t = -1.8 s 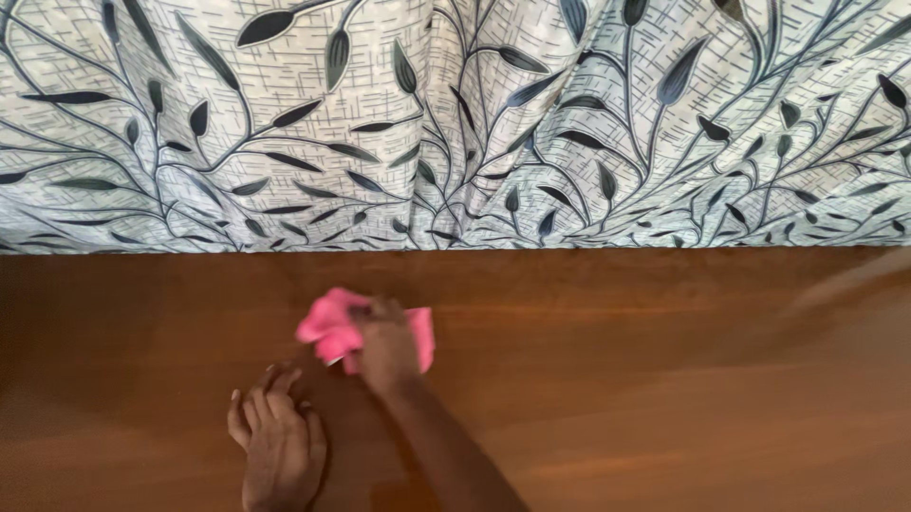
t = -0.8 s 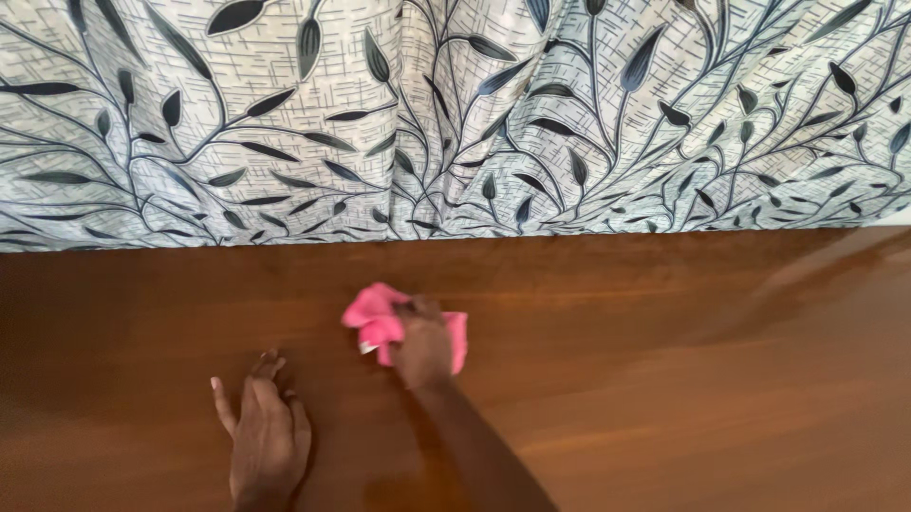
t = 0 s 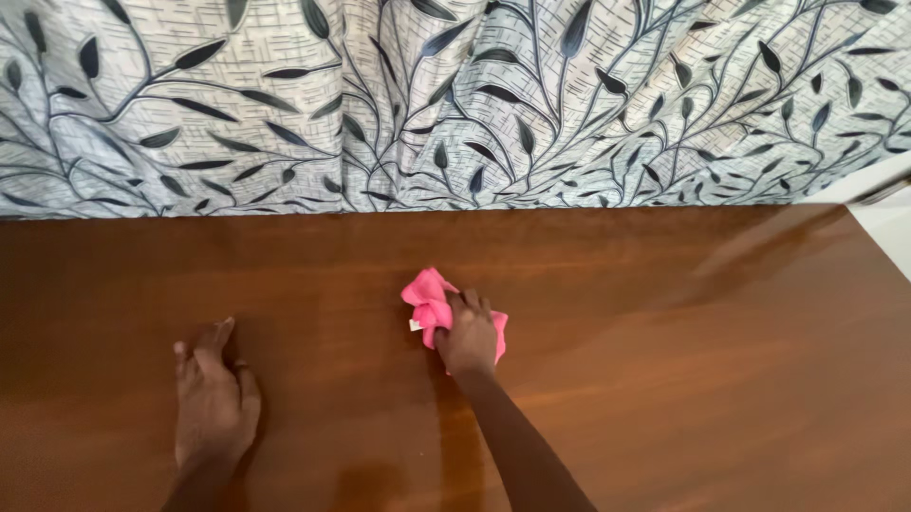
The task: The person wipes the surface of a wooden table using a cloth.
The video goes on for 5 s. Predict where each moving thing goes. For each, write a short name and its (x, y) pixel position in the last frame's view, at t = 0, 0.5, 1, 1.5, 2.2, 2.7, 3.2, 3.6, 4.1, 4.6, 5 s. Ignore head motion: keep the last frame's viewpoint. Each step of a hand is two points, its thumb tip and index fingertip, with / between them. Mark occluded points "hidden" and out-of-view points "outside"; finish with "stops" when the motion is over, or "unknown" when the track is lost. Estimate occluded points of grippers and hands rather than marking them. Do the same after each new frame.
pink cloth: (446, 317) (325, 346) (327, 376) (470, 329) (271, 424) (476, 350) (357, 396) (297, 442) (501, 386) (356, 429) (307, 494)
left hand: (238, 362)/(219, 320) (246, 330)/(251, 320) (246, 328)/(247, 314) (242, 330)/(246, 310) (236, 349)/(239, 334) (254, 383)/(267, 354) (236, 374)/(252, 340) (239, 392)/(238, 370) (234, 398)/(238, 374) (237, 406)/(250, 364) (228, 398)/(245, 363)
right hand: (443, 330)/(446, 299) (323, 365)/(317, 341) (328, 409)/(321, 377) (465, 338)/(465, 308) (255, 458)/(246, 424) (474, 359)/(474, 327) (378, 383)/(332, 391) (293, 476)/(287, 432) (495, 397)/(493, 368) (351, 447)/(349, 410) outside/(290, 487)

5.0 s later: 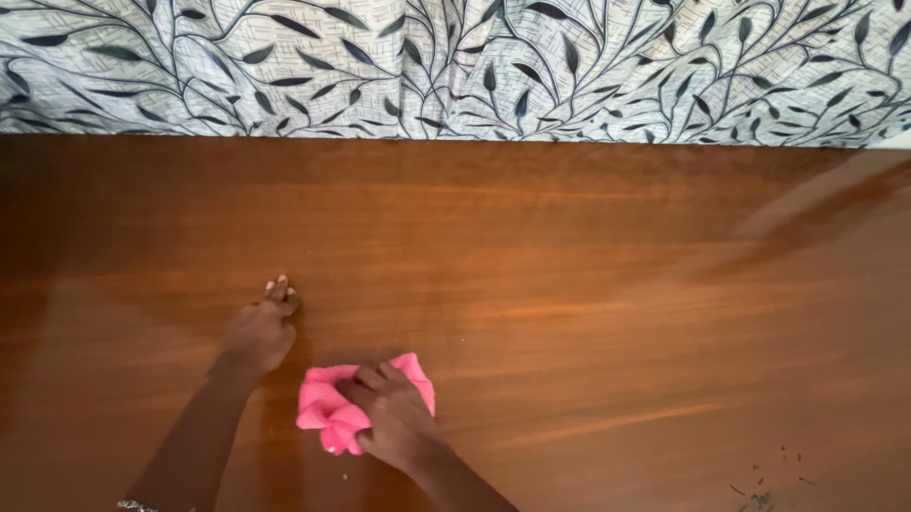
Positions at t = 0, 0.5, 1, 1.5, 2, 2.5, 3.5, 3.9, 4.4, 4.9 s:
pink cloth: (356, 402) (555, 362) (473, 459) (472, 390) (365, 478) (355, 432) (373, 460) (497, 393) (365, 490) (514, 429)
left hand: (281, 320)/(296, 290) (282, 326)/(285, 289) (279, 331)/(273, 293) (298, 337)/(287, 292) (292, 324)/(298, 279) (255, 384)/(261, 337) (235, 379)/(249, 330) (242, 386)/(249, 329) (242, 386)/(243, 333) (304, 424)/(331, 385)
right hand: (347, 434)/(341, 395) (550, 369)/(553, 338) (468, 481)/(475, 471) (469, 411)/(462, 373) outside/(349, 478) (351, 458)/(335, 420) (370, 435)/(356, 464) (491, 401)/(491, 378) outside/(356, 484) (511, 441)/(509, 411)

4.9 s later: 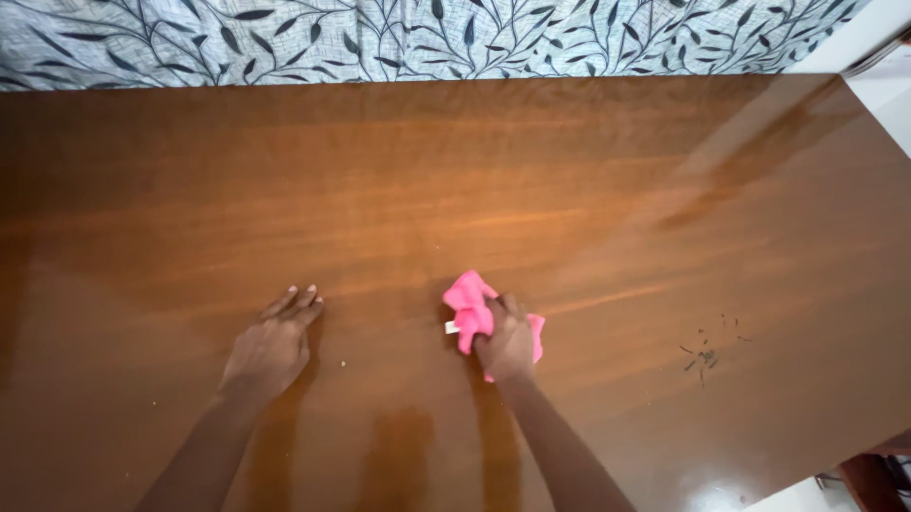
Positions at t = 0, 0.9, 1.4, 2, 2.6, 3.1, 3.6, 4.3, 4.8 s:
pink cloth: (485, 323) (510, 334) (366, 411) (450, 375) (482, 371) (418, 416) (455, 410) (501, 416) (415, 482)
left hand: (294, 333)/(316, 299) (308, 351)/(331, 315) (318, 358)/(324, 312) (356, 351)/(325, 311) (350, 356)/(330, 324) (337, 372)/(349, 342) (332, 374)/(349, 343) (338, 374)/(355, 342) (329, 373)/(350, 342)
right hand: (483, 333)/(480, 309) (506, 349)/(504, 316) (362, 439)/(354, 400) (440, 391)/(443, 371) (478, 386)/(472, 353) (417, 440)/(411, 404) (499, 395)/(435, 384) (496, 431)/(495, 410) (410, 507)/(408, 471)

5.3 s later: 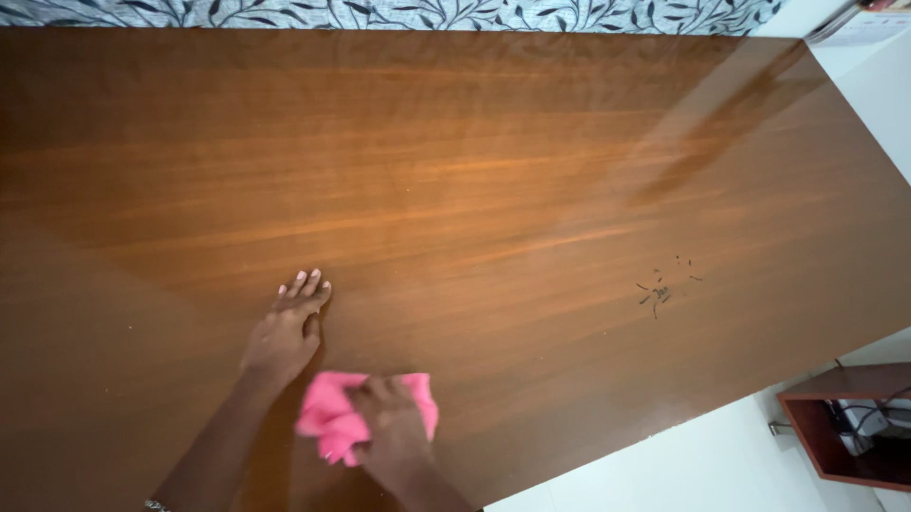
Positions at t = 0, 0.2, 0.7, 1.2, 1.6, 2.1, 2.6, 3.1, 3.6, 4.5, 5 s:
pink cloth: (357, 414) (373, 419) (398, 423) (478, 355) (531, 341) (558, 321) (575, 318) (549, 301) (531, 298) (526, 279) (517, 285)
left hand: (310, 314)/(326, 284) (313, 315)/(324, 286) (364, 334)/(378, 305) (385, 346)/(391, 313) (385, 334)/(386, 321) (471, 310)/(476, 285) (502, 301)/(490, 262) (494, 298)/(484, 252) (486, 299)/(481, 251) (501, 313)/(490, 239) (494, 305)/(490, 219)
right hand: (360, 428)/(361, 404) (376, 441)/(368, 415) (412, 455)/(400, 407) (473, 386)/(476, 351) (515, 369)/(519, 332) (542, 350)/(547, 308) (571, 334)/(570, 309) (544, 313)/(547, 286) (532, 308)/(527, 279) (530, 292)/(526, 261) (519, 305)/(520, 264)

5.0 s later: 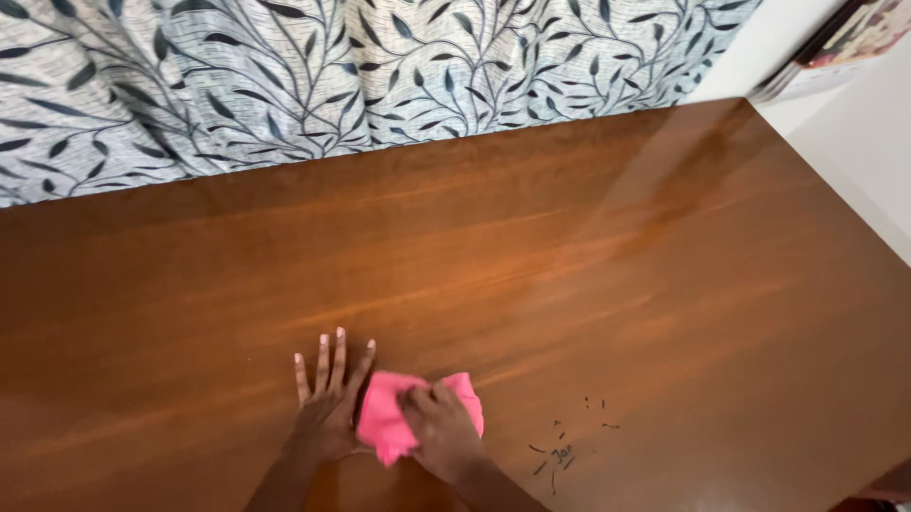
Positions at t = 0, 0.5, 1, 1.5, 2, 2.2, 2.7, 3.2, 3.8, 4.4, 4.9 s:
pink cloth: (410, 415) (412, 400) (412, 373) (416, 314) (369, 314) (378, 303) (366, 294) (347, 305) (404, 324) (462, 311) (457, 316)
left hand: (382, 445)/(368, 344) (392, 462)/(364, 349) (390, 461)/(364, 359) (392, 461)/(363, 349) (391, 461)/(350, 349) (394, 457)/(353, 344) (396, 459)/(353, 343) (394, 457)/(353, 345) (391, 455)/(354, 342) (385, 455)/(351, 339) (357, 404)/(352, 346)
right hand: (416, 438)/(410, 391) (428, 414)/(412, 374) (413, 392)/(395, 352) (406, 344)/(401, 312) (371, 334)/(366, 302) (374, 326)/(363, 296) (356, 314)/(350, 290) (356, 318)/(347, 297) (411, 344)/(397, 314) (460, 334)/(460, 298) (456, 340)/(450, 303)

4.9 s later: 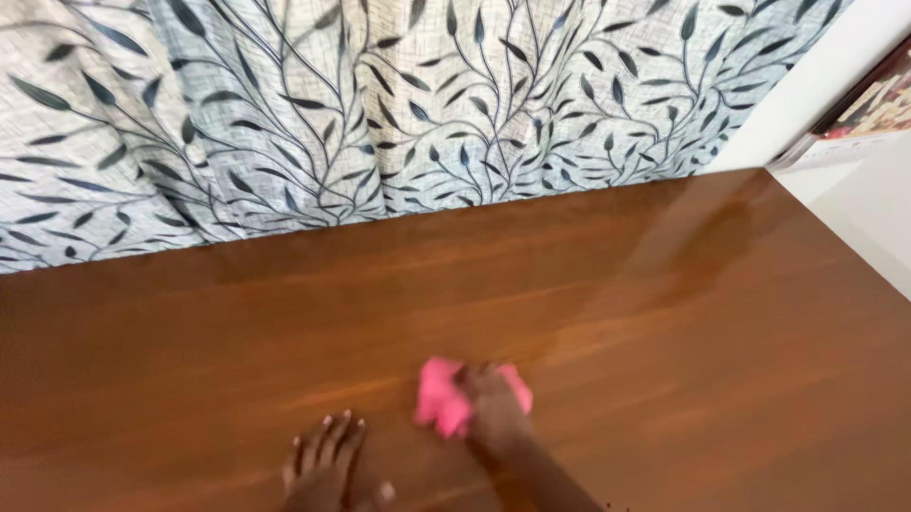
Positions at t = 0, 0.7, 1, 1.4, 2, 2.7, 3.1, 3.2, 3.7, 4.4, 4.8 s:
pink cloth: (464, 395) (404, 360) (384, 325) (340, 307) (299, 288) (426, 229) (340, 254) (318, 257) (446, 227) (456, 234) (369, 280)
left hand: (357, 488)/(355, 423) (303, 367)/(306, 350) (287, 361)/(283, 336) (293, 349)/(281, 309) (297, 361)/(282, 313) (296, 346)/(278, 307) (296, 355)/(278, 317) (299, 352)/(281, 314) (292, 344)/(278, 311) stops
right hand: (463, 422)/(457, 381) (404, 363)/(409, 340) (382, 347)/(371, 317) (339, 320)/(326, 292) (302, 305)/(286, 275) (411, 237)/(411, 209) (333, 249)/(334, 232) (323, 254)/(320, 236) (433, 232)/(436, 208) (447, 238)/(447, 214) (374, 288)/(365, 268)

